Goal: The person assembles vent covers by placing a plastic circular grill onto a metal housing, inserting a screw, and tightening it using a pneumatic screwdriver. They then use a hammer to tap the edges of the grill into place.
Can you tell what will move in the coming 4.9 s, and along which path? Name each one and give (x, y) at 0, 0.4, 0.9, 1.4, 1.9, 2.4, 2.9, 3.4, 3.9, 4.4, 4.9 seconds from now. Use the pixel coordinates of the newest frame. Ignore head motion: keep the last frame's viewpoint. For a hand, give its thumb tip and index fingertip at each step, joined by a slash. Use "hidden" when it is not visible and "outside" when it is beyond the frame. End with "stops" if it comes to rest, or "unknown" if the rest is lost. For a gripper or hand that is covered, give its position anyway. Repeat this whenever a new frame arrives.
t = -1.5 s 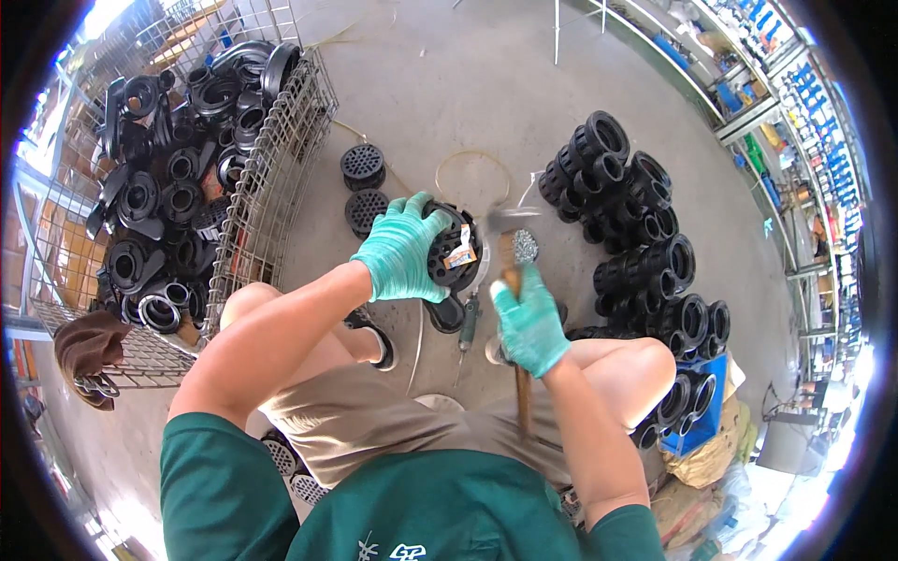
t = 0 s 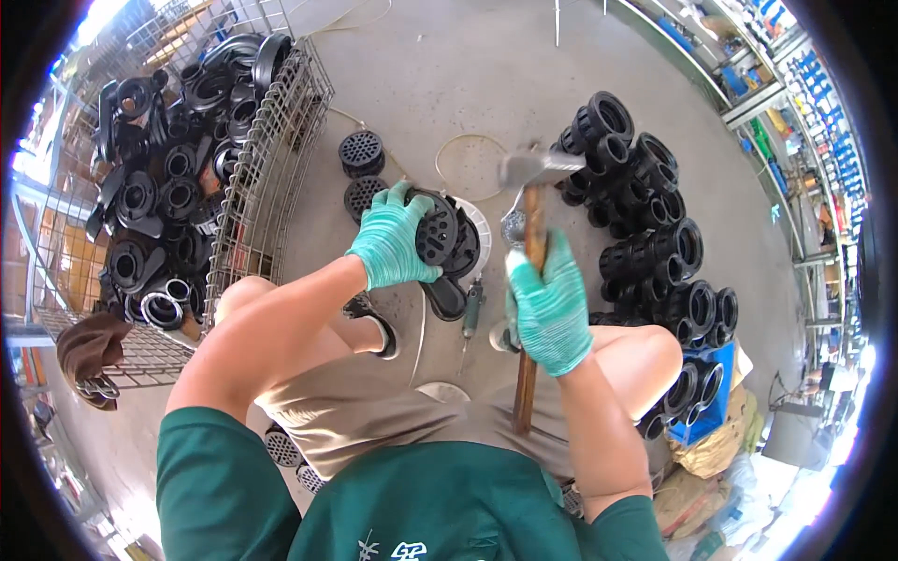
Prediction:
hammer with wooden handle: (533, 252) (527, 248) (540, 251) (685, 309) (562, 453) hidden hidden hidden hidden hidden hidden
small black round plastic grill: (431, 230) (441, 235) (447, 225) (447, 200) (419, 163) (402, 150) (363, 133) (339, 147) (354, 232) (332, 215) (390, 138)
large black round plastic grill: (452, 247) (452, 247) (452, 247) (452, 247) (452, 247) (452, 247) (444, 234) (501, 166) (545, 203) (536, 198) (462, 229)
left hand: (434, 268)/(430, 199) (434, 276)/(441, 213) (440, 268)/(444, 202) (451, 239)/(437, 179) (402, 163)/(381, 129) (409, 164)/(368, 119) (391, 130)/(347, 104) (379, 182)/(330, 113) (345, 271)/(352, 221) (336, 225)/(335, 199) (456, 232)/(451, 195)
right hand: (511, 257)/(517, 249) (504, 253)/(509, 242) (517, 251)/(521, 242) (669, 313)/(664, 289) (551, 465)/(555, 465) (662, 410)/(661, 405) (443, 276)/(438, 254) (523, 188)/(533, 167) (558, 223)/(564, 202) (550, 215)/(557, 197) (494, 203)/(471, 218)

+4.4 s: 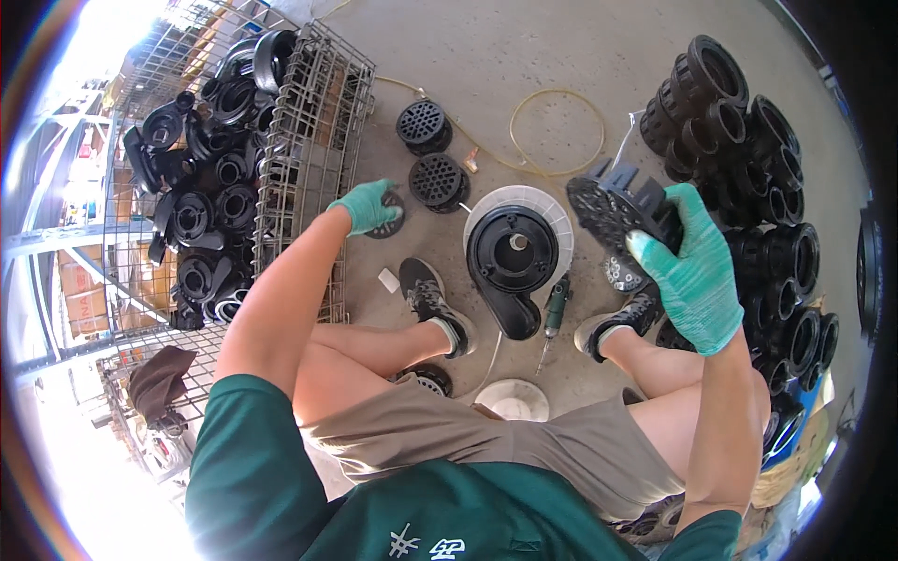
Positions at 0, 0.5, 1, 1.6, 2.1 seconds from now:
small black round plastic grill: (383, 215) (329, 219) stops
large black round plastic grill: (622, 215) (521, 254) (512, 247) stops
left hand: (396, 217)/(395, 185) (504, 272)/(506, 204) (473, 221)/(504, 222) stops
right hand: (642, 240)/(653, 211) (565, 213)/(540, 225) (533, 228)/(547, 210) (548, 236)/(555, 209) (549, 236)/(554, 208)

